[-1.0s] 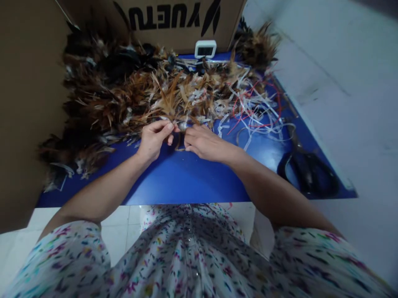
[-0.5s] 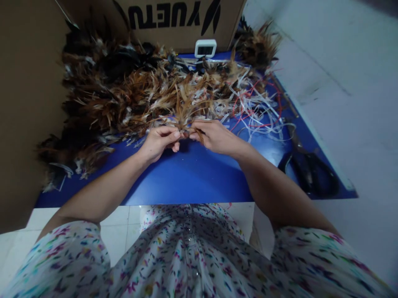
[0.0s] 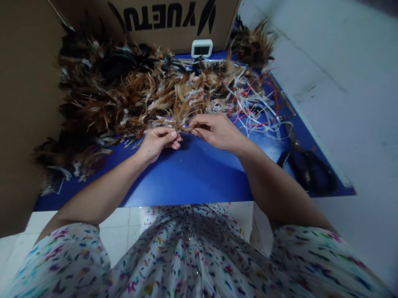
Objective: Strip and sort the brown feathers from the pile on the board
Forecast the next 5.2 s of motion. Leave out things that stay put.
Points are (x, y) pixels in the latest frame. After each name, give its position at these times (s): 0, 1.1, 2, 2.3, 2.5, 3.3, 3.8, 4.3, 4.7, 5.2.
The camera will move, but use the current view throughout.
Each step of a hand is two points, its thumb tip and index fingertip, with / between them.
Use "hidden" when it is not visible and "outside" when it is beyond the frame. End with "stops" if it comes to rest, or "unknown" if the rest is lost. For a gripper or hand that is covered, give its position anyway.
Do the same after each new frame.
right hand: (194, 131)/(191, 133) (182, 128)/(183, 126) (187, 125)/(185, 129) (185, 127)/(183, 132) (184, 130)/(183, 133) (185, 129)/(185, 127) (185, 131)/(184, 128) (181, 131)/(182, 130) (183, 131)/(184, 133) (183, 132)/(181, 130)

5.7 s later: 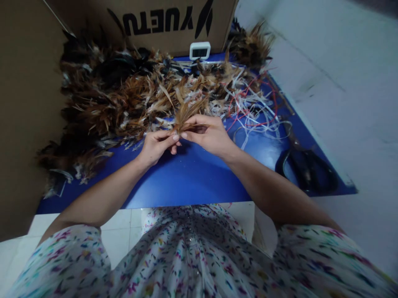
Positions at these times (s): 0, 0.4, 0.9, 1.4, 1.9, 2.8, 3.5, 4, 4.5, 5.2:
small bunch of brown feathers: (183, 119) (180, 119) (182, 127) (168, 111) (163, 107) (163, 106) (162, 105) (174, 103) (186, 112) (186, 114)
white tying string: hidden hidden hidden hidden (244, 143) (252, 136) (313, 99) (202, 117) (195, 121) (190, 132)
left hand: (182, 137)/(180, 142) (177, 132)/(177, 136) (176, 131)/(176, 137) (167, 124)/(170, 129) (169, 121)/(168, 124) (169, 122)/(169, 124) (169, 121)/(168, 125) (180, 120)/(179, 126) (189, 127)/(189, 132) (187, 128)/(187, 135)
right hand: (178, 136)/(183, 131) (180, 131)/(183, 125) (181, 129)/(185, 129) (200, 122)/(194, 124) (256, 136)/(253, 134) (251, 134)/(249, 135) (326, 95)/(325, 107) (199, 115)/(201, 108) (193, 127)/(192, 120) (194, 135)/(189, 132)

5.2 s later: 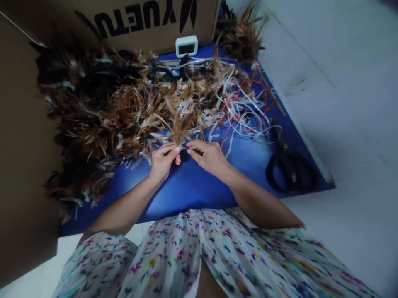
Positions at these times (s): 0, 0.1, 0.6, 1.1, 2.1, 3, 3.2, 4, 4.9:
small bunch of brown feathers: (179, 132) (178, 132) (181, 135) (180, 141) (180, 135) (181, 140) (191, 150) (181, 131) (182, 133)
white tying string: (185, 148) (185, 149) (185, 150) (183, 151) (177, 148) (179, 147) (182, 151) (174, 144) (177, 148)
left hand: (182, 148)/(182, 151) (182, 148)/(183, 150) (179, 148)/(180, 150) (181, 158)/(184, 158) (174, 150)/(178, 152) (179, 154)/(180, 152) (182, 157)/(185, 156) (172, 148)/(176, 147) (176, 146)/(176, 147)
right hand: (189, 150)/(184, 148) (189, 150)/(186, 151) (191, 152)/(189, 155) (187, 155)/(187, 157) (180, 152)/(179, 156) (184, 148)/(183, 151) (184, 149)/(184, 154) (170, 143)/(181, 150) (177, 146)/(185, 151)

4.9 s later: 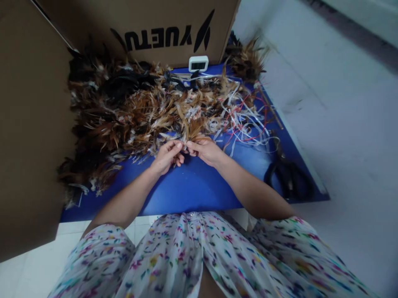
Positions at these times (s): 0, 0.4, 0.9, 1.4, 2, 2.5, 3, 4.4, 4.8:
small bunch of brown feathers: (190, 133) (189, 135) (187, 135) (187, 134) (187, 134) (187, 135) (185, 139) (186, 143) (184, 144)
white tying string: (185, 147) (185, 149) (184, 150) (183, 147) (185, 148) (186, 150) (187, 152) (189, 155) (189, 152)
left hand: (184, 144)/(183, 146) (186, 149)/(183, 150) (188, 151)/(184, 151) (186, 146)/(181, 148) (186, 149)/(184, 150) (184, 147)/(181, 150) (185, 148)/(182, 151) (190, 155)/(188, 157) (188, 154)/(187, 156)
right hand: (186, 143)/(191, 150) (184, 147)/(188, 151) (182, 146)/(188, 150) (184, 146)/(182, 149) (185, 145)/(191, 150) (182, 148)/(190, 152) (185, 154)/(191, 156) (189, 155)/(190, 157) (192, 148)/(189, 147)

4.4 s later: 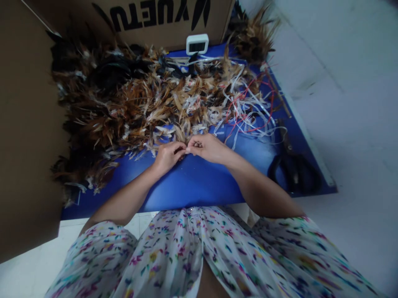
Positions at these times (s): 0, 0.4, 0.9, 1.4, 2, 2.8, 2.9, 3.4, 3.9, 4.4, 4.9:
white tying string: (187, 150) (187, 146) (186, 148) (185, 148) (184, 146) stops
left hand: (188, 149)/(186, 152) (187, 148)/(185, 150) (187, 149)/(184, 151) (187, 147)/(178, 147) (186, 147)/(179, 147) (178, 143)/(176, 144) (179, 143)/(176, 144) (181, 143)/(174, 141) stops
right hand: (188, 150)/(189, 152) (191, 142)/(188, 141) (189, 147)/(186, 150) (190, 148)/(188, 151) (188, 145)/(182, 145) (184, 141)/(182, 143) (183, 141)/(182, 143) (182, 142)/(181, 144) (185, 144)/(184, 147) stops

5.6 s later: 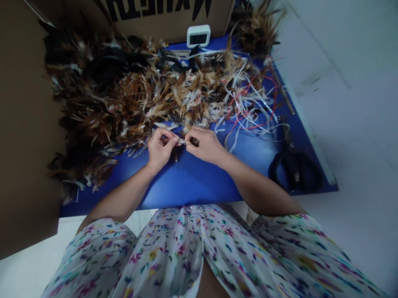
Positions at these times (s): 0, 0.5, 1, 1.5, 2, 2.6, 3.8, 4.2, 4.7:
small bunch of brown feathers: (185, 141) (185, 142) (184, 138) (188, 140) (160, 111) (75, 149) hidden hidden hidden
white tying string: (182, 142) (180, 141) (177, 138) (184, 138) (163, 126) hidden hidden hidden hidden
left hand: (181, 138)/(171, 138) (179, 137)/(169, 137) (175, 134)/(166, 134) (181, 139)/(181, 135) (162, 120)/(164, 126) (77, 159)/(82, 163) (143, 160)/(148, 155) (177, 143)/(178, 136) (173, 142)/(171, 141)
right hand: (189, 143)/(188, 146) (188, 144)/(188, 148) (185, 143)/(183, 141) (188, 141)/(187, 138) (192, 125)/(192, 126) (185, 136)/(183, 136) (185, 142)/(176, 142) (188, 136)/(183, 135) (186, 136)/(182, 137)

